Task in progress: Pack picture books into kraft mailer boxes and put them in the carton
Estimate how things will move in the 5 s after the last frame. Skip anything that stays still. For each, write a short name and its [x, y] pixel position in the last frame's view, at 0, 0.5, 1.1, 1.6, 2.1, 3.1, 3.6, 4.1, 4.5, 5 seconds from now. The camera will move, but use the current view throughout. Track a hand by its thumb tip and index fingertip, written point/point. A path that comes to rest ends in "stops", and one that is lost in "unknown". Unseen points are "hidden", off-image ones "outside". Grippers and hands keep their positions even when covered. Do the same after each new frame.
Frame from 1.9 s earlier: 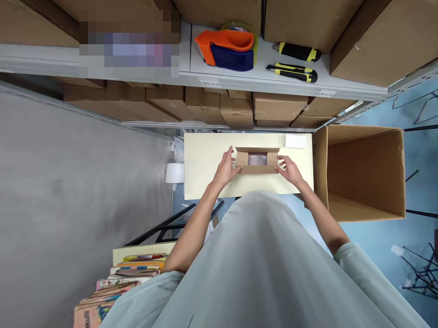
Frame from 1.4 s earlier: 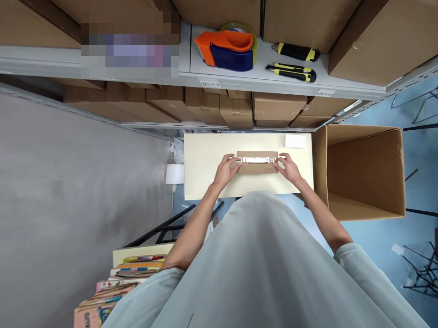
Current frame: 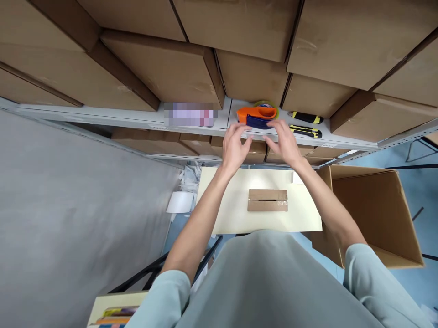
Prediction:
orange and blue tape dispenser: [258, 116] [257, 116] [281, 189] [286, 204] [285, 209] [274, 202] [270, 201] [272, 198] [269, 196] [269, 199]
left hand: [251, 135]/[252, 130] [249, 130]/[250, 124] [260, 197]/[261, 191] [268, 208]/[271, 205] [265, 213]/[267, 207] [253, 202]/[251, 207] [248, 203]/[249, 203] [245, 201]/[245, 202] [246, 199]/[244, 200] [249, 200]/[245, 199]
right hand: [263, 136]/[264, 125] [246, 125]/[256, 114] [276, 204]/[282, 192] [281, 217]/[286, 205] [281, 222]/[287, 211] [270, 209]/[282, 207] [265, 208]/[279, 205] [267, 205]/[281, 202] [264, 204]/[277, 201] [264, 205]/[274, 203]

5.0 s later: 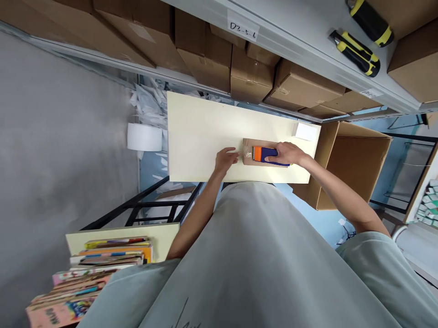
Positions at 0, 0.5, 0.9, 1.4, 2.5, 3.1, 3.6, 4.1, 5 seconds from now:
kraft mailer box: [264, 152] [267, 154] [271, 153] [268, 153] [264, 152] [284, 159] [283, 164] [283, 164] [276, 154]
orange and blue tape dispenser: [270, 155] [271, 155] [273, 157] [310, 160] [296, 156] [311, 154] [323, 17] outside [291, 13]
left hand: [242, 151]/[236, 149] [263, 170]/[248, 137] [260, 163]/[253, 138] [258, 165]/[250, 138] [259, 163]/[249, 137] [296, 175]/[294, 141] [321, 111]/outside [299, 66]/outside [269, 167]/[264, 150]
right hand: [264, 161]/[276, 160] [266, 161]/[274, 157] [266, 163]/[275, 159] [305, 168]/[311, 168] [296, 159]/[298, 157] [309, 159]/[314, 156] [310, 46]/[330, 20] [277, 3]/outside [278, 165]/[279, 151]

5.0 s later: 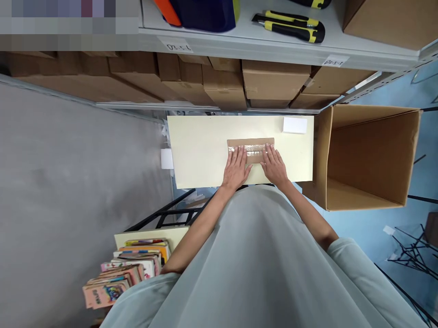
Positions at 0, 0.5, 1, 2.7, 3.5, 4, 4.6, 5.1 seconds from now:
right hand: [262, 163]/[262, 148] [259, 161]/[258, 146] [270, 155]/[276, 144] [266, 148]/[272, 138] [271, 150]/[270, 152] [268, 169]/[269, 160] [271, 150]/[274, 159] [268, 163]/[270, 157]

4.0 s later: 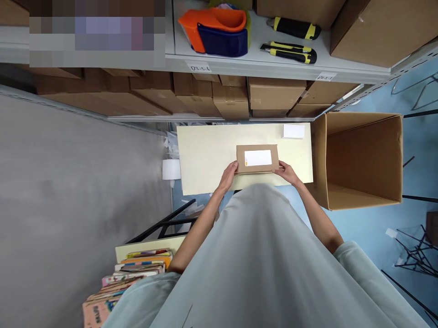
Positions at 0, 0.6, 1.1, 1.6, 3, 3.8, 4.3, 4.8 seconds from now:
kraft mailer box: [257, 159] [256, 159] [255, 157] [253, 163] [267, 150] [260, 156] [258, 155] [255, 149]
left hand: [236, 162]/[240, 162] [236, 156]/[237, 159] [234, 161]/[236, 160] [236, 165]/[235, 162] [250, 164]/[247, 159] [245, 173]/[242, 159] [240, 155]/[238, 146] [238, 148]/[234, 140]
right hand: [272, 169]/[273, 162] [275, 152]/[277, 161] [272, 164]/[273, 159] unknown

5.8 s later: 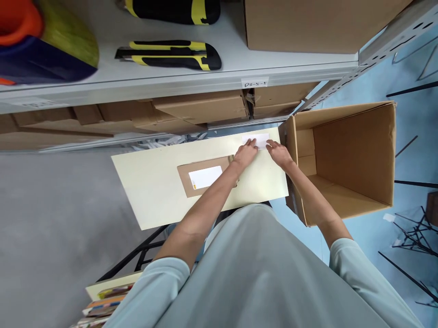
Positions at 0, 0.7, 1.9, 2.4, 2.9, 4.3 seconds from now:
white shipping label: [257, 141] [240, 133] [234, 145] [233, 144] [231, 143] [209, 196]
left hand: [252, 153]/[259, 152] [241, 145]/[240, 139] [229, 149]/[222, 148] [225, 153]/[217, 156] [225, 154]/[213, 157] [195, 206]/[192, 205]
right hand: [271, 150]/[264, 150] [251, 148]/[248, 145] [247, 150]/[249, 148] [247, 150]/[249, 148] [248, 149]/[249, 148] [212, 205]/[224, 195]

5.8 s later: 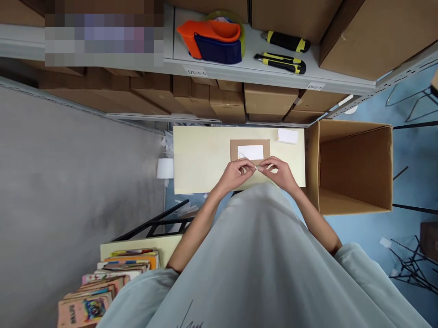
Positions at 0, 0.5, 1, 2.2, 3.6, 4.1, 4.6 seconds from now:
white shipping label: [252, 164] [257, 162] [270, 156] [225, 146] [262, 156] [258, 144] [256, 153]
right hand: [258, 167]/[260, 165] [258, 170]/[259, 171] [263, 168]/[262, 171] [234, 149]/[239, 152] [271, 155]/[272, 159] [264, 141]/[267, 145] [263, 153]/[266, 156]

